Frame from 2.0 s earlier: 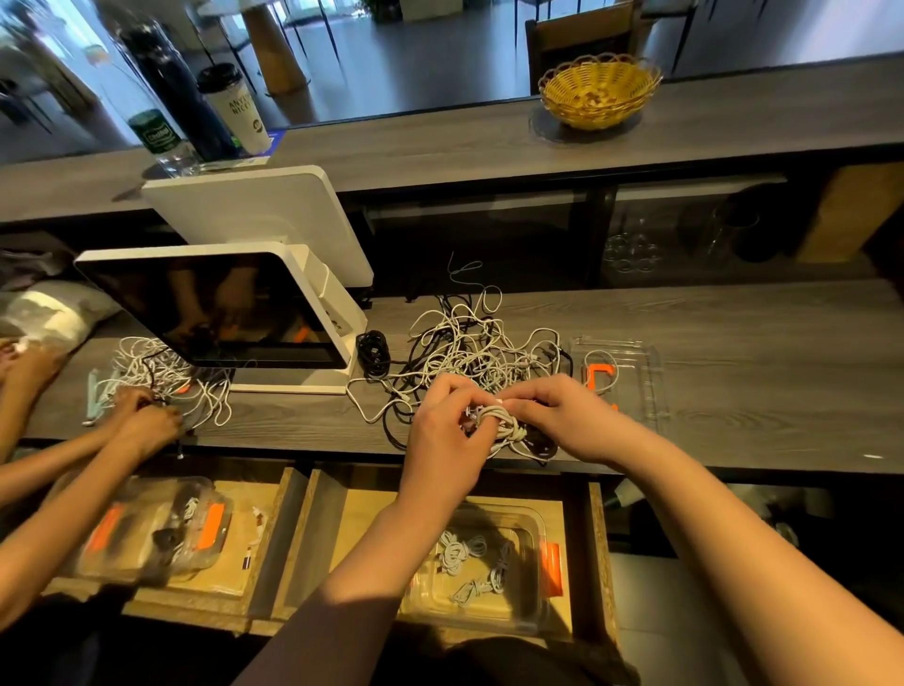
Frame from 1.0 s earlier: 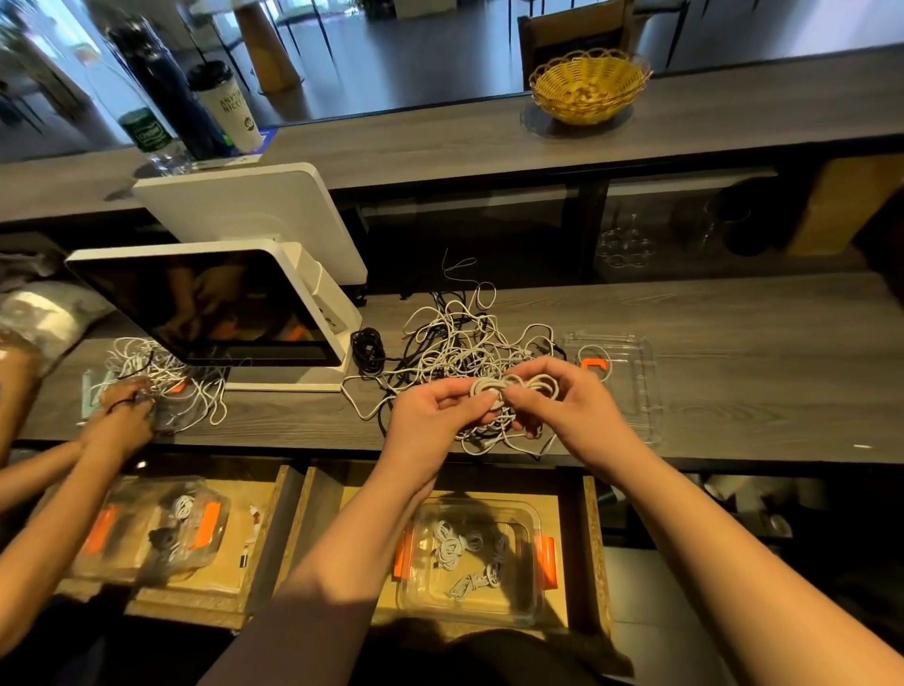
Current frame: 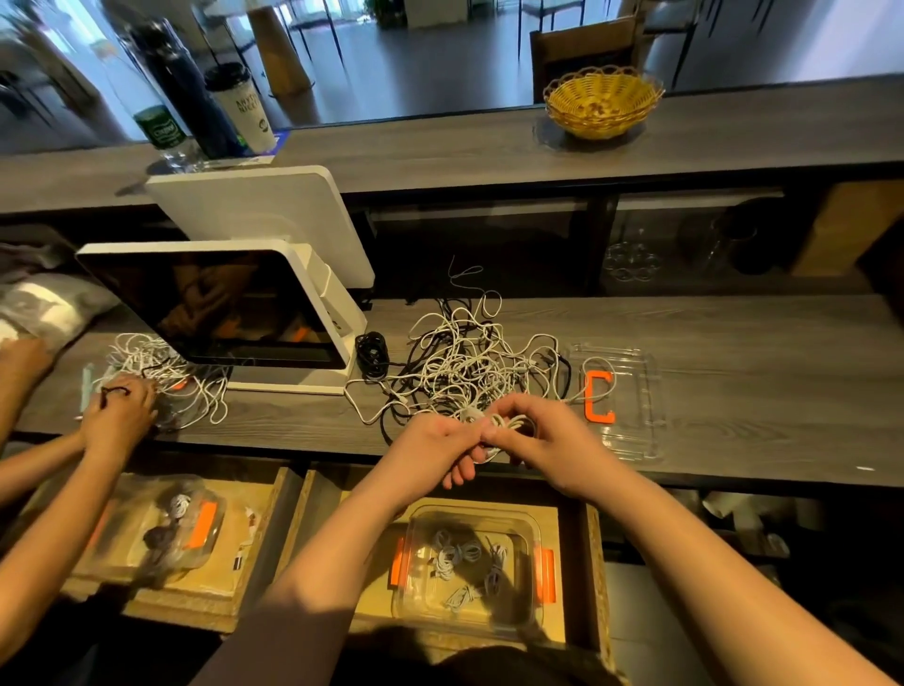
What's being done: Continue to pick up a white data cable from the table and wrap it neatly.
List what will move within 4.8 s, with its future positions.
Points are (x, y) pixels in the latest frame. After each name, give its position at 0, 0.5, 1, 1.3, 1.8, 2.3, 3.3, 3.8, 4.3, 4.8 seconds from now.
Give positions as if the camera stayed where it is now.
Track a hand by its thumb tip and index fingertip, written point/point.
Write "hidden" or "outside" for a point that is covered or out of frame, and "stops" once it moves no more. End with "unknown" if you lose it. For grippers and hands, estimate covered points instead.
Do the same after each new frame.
white data cable: (497, 429) (489, 408) (489, 407) (490, 438) (479, 519) (462, 539) stops
white data cable: hidden hidden hidden hidden hidden hidden (484, 388) (474, 344) (454, 328) (460, 343)
left hand: (485, 417)/(485, 457) (465, 397)/(479, 412) (459, 386)/(455, 414) (477, 423)/(480, 423) (456, 516)/(458, 511) (436, 491)/(440, 485) (477, 389)/(469, 401) (435, 350)/(423, 376) (386, 329)/(386, 352) (450, 321)/(447, 349)
right hand: (485, 435)/(477, 421) (499, 403)/(487, 399) (501, 398)/(477, 402) (494, 436)/(489, 429) (493, 509)/(490, 517) (488, 480)/(493, 487) (483, 386)/(505, 399) (519, 313)/(523, 344) (532, 319)/(529, 352) (460, 352)/(445, 356)

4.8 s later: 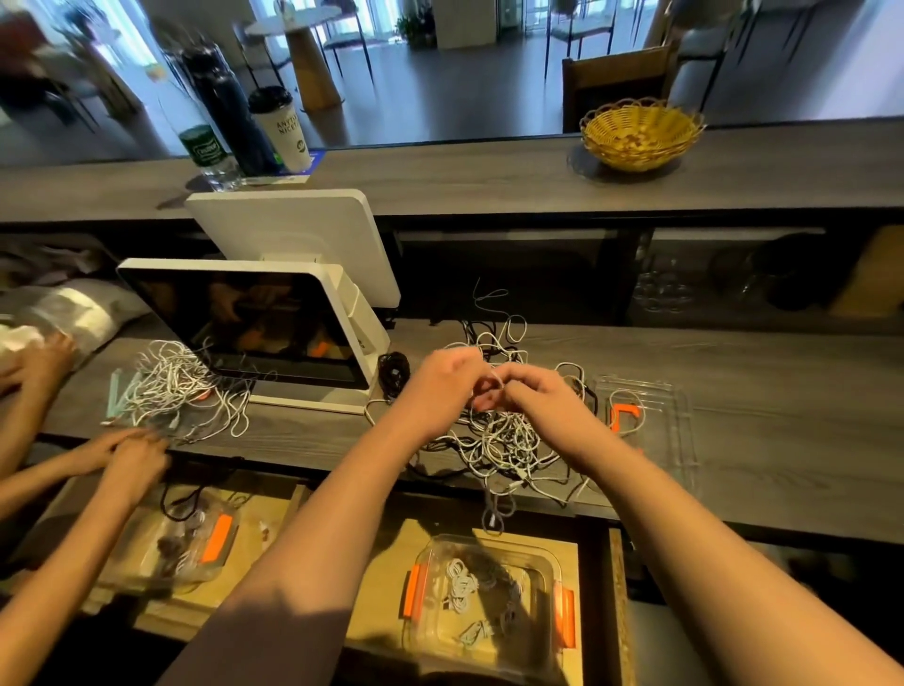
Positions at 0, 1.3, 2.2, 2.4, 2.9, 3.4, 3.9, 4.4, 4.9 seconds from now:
white data cable: (494, 380) (470, 350) (485, 356) (480, 367) (475, 367) (476, 392) (485, 451) (469, 436) (455, 423)
left hand: (486, 358)/(482, 387) (427, 342)/(426, 388) (479, 323)/(468, 382) (432, 363)/(429, 410) (459, 294)/(447, 346) (402, 374)/(403, 409) (483, 408)/(479, 462) (432, 404)/(431, 438) (445, 385)/(483, 402)
right hand: (494, 389)/(478, 394) (509, 337)/(498, 367) (495, 347)/(483, 381) (521, 350)/(516, 386) (503, 376)/(480, 406) (540, 382)/(541, 409) (489, 439)/(478, 466) (504, 442)/(486, 477) (462, 437)/(455, 474)

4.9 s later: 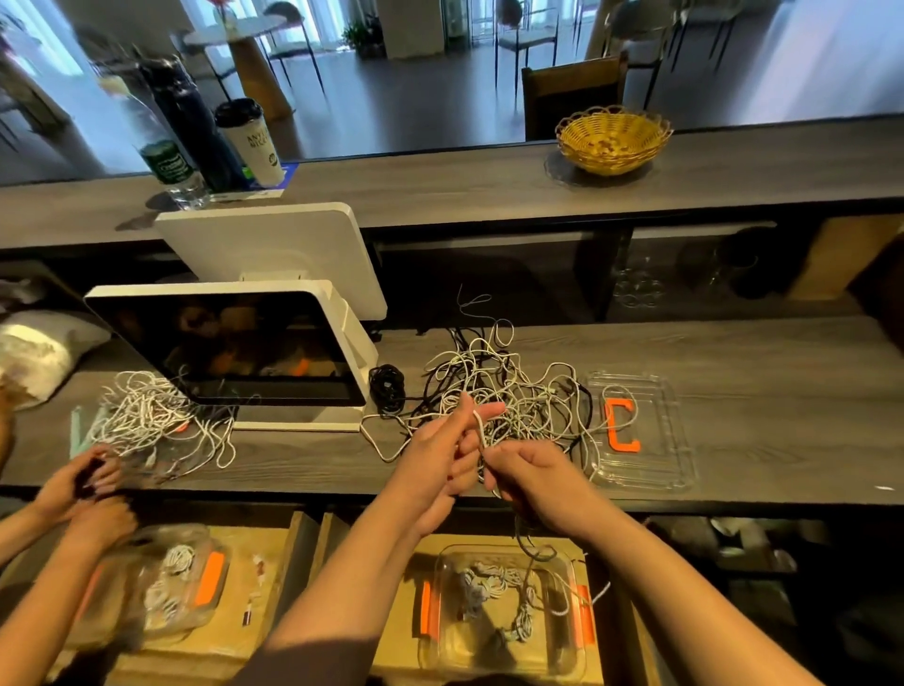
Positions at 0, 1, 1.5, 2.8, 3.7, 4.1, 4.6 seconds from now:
white data cable: (480, 433) (445, 464) (485, 456) (474, 448) (445, 462) (479, 473) (519, 470)
left hand: (468, 396)/(505, 409) (439, 384)/(478, 394) (495, 411)/(513, 465) (460, 400)/(498, 391) (455, 398)/(486, 390) (502, 423)/(526, 465) (550, 482)/(530, 507)
right hand: (488, 446)/(486, 484) (434, 492)/(449, 520) (471, 459)/(481, 460) (495, 462)/(489, 480) (441, 497)/(440, 512) (484, 458)/(495, 464) (509, 456)/(535, 453)

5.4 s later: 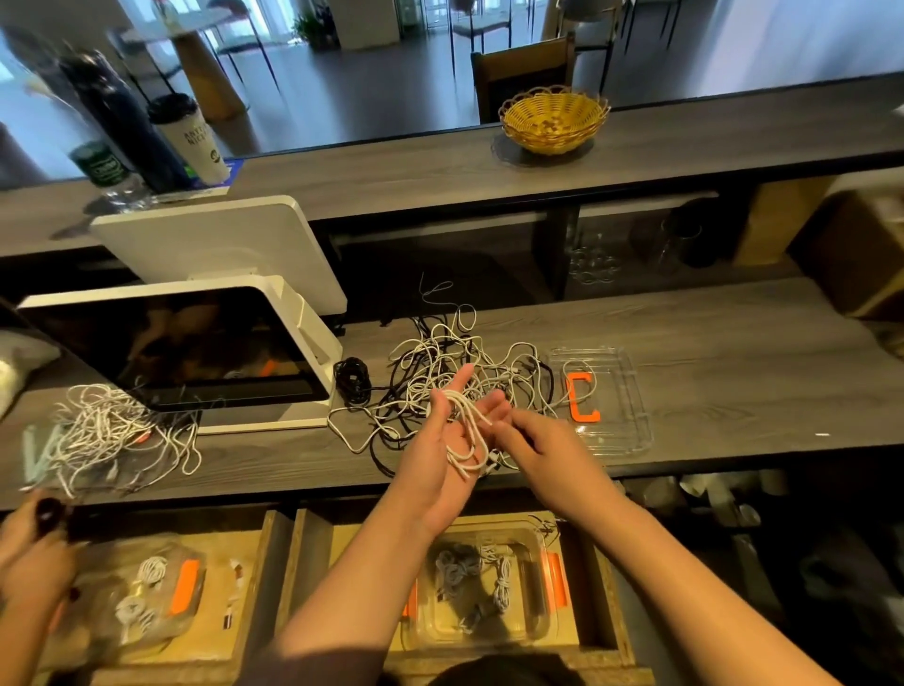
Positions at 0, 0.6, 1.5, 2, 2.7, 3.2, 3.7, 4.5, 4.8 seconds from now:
white data cable: (468, 430) (447, 438) (499, 465) (504, 466) (460, 449) (450, 453) (480, 466) (525, 483) (496, 463)
left hand: (441, 384)/(475, 367) (417, 394)/(445, 373) (502, 405)/(539, 449) (515, 436)/(550, 452) (420, 406)/(458, 382) (418, 404)/(445, 380) (486, 408)/(514, 401) (555, 476)/(529, 499) (500, 425)/(530, 430)
right hand: (491, 424)/(484, 446) (482, 486)/(501, 515) (503, 442)/(509, 448) (529, 419)/(537, 420) (508, 455)/(506, 474) (485, 493)/(485, 510) (497, 503)/(495, 514) (526, 453)/(519, 449) (539, 427)/(537, 437)

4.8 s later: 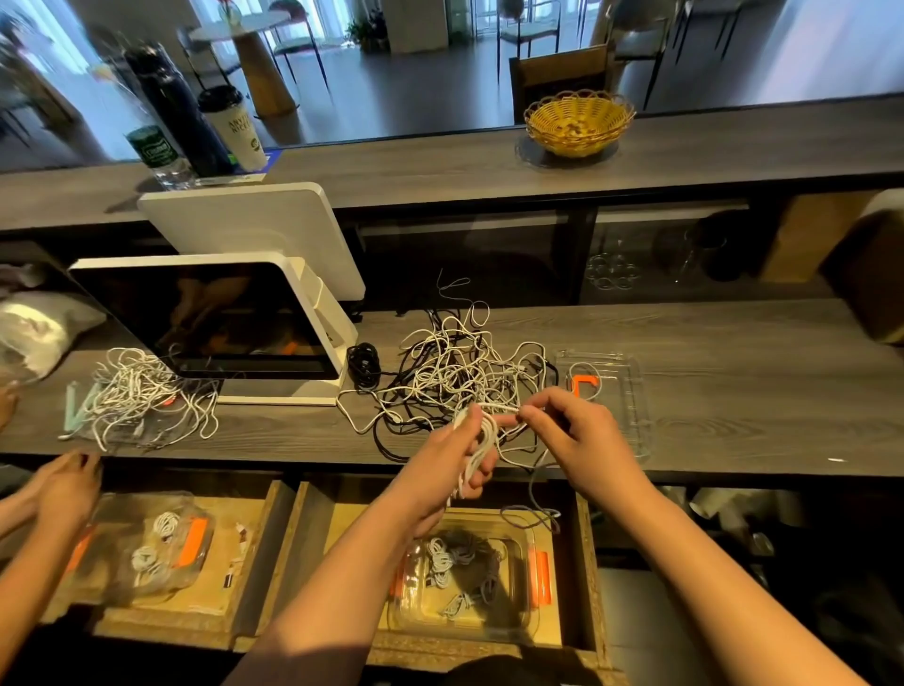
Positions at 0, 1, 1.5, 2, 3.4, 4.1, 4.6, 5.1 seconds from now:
white data cable: (477, 443) (430, 426) (477, 429) (511, 452) (480, 413) (468, 422) (467, 441) (483, 458)
left hand: (484, 406)/(516, 416) (398, 379)/(426, 363) (484, 385)/(518, 403) (540, 453)/(516, 482) (461, 380)/(495, 376) (428, 379)/(450, 375) (445, 383)/(474, 414) (497, 418)/(472, 469)
right hand: (522, 412)/(519, 421) (465, 457)/(462, 475) (467, 455)/(460, 462) (505, 422)/(526, 417) (465, 441)/(460, 434) (444, 461)/(451, 466) (460, 483)/(464, 486) (479, 490)/(481, 485)

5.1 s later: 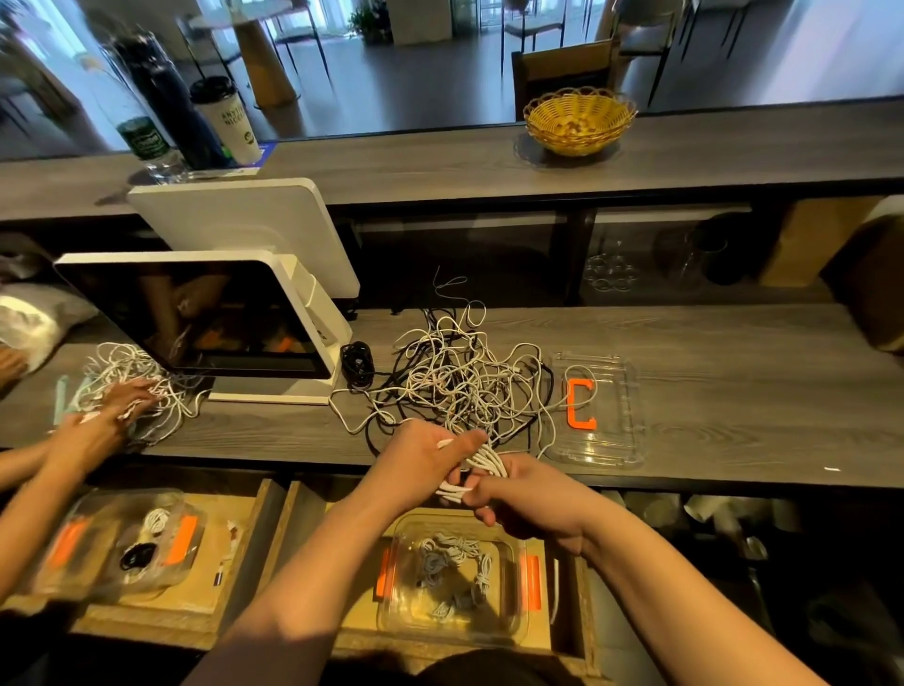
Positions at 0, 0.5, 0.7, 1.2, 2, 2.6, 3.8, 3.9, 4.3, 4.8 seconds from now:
white data cable: (470, 467) (459, 427) (459, 415) (465, 433) (487, 407) (451, 408) (460, 355) (455, 357) (435, 374) (446, 414)
left hand: (485, 427)/(459, 478) (441, 380)/(446, 425) (432, 370)/(441, 423) (478, 395)/(452, 439) (471, 394)/(479, 431) (455, 396)/(449, 411) (442, 354)/(459, 370) (440, 355)/(455, 371) (438, 365)/(442, 379) (458, 414)/(449, 423)
right hand: (466, 500)/(467, 496) (486, 434)/(478, 461) (464, 459)/(452, 483) (469, 441)/(470, 448) (491, 424)/(490, 444) (458, 430)/(460, 446) (448, 410)/(454, 433) (441, 405)/(450, 428) (431, 399)/(444, 416) (469, 410)/(468, 403)

